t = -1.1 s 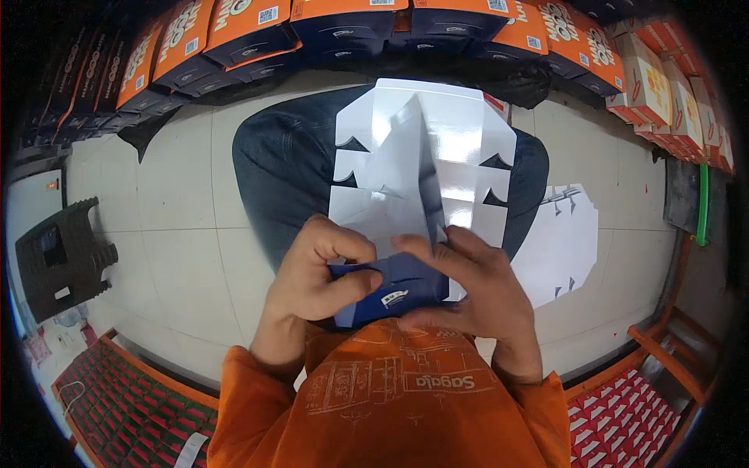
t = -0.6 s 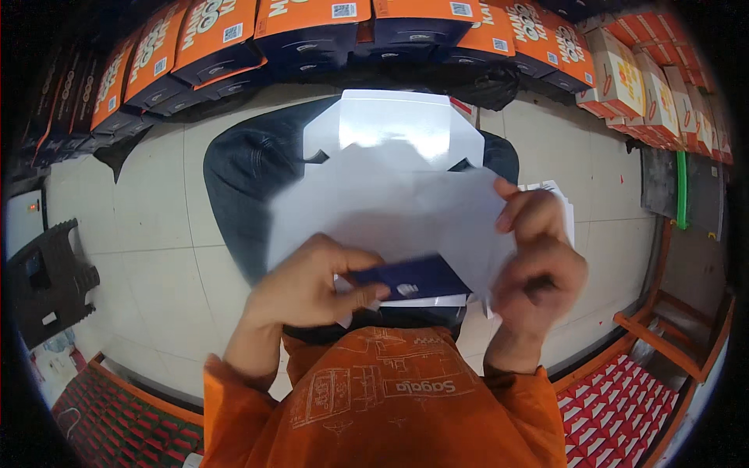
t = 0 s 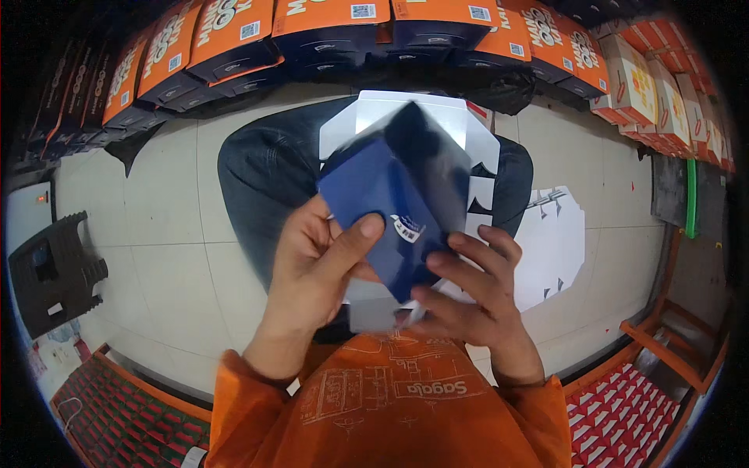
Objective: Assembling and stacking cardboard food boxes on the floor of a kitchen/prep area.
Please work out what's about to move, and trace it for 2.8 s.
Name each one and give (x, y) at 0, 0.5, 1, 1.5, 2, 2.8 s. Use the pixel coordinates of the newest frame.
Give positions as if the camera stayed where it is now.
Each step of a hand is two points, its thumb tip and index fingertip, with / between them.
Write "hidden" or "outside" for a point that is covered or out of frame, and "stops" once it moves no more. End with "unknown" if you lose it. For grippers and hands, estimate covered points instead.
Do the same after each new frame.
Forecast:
orange and navy cardboard food box: (396, 211) (403, 236) (405, 227) (400, 255) (401, 234) hidden
flat white box blank with navy flap: (468, 152) (468, 152) (468, 152) (468, 152) (468, 152) (440, 182)
left hand: (383, 234)/(393, 213) (405, 219)/(401, 192) (287, 307)/(354, 251) (370, 310)/(385, 183) (349, 203)/(394, 155) (424, 229)/(438, 229)
right hand: (415, 316)/(422, 293) (456, 239)/(469, 202) (442, 262)/(461, 183) (415, 295)/(428, 215) (458, 241)/(480, 194) (501, 298)/(509, 281)

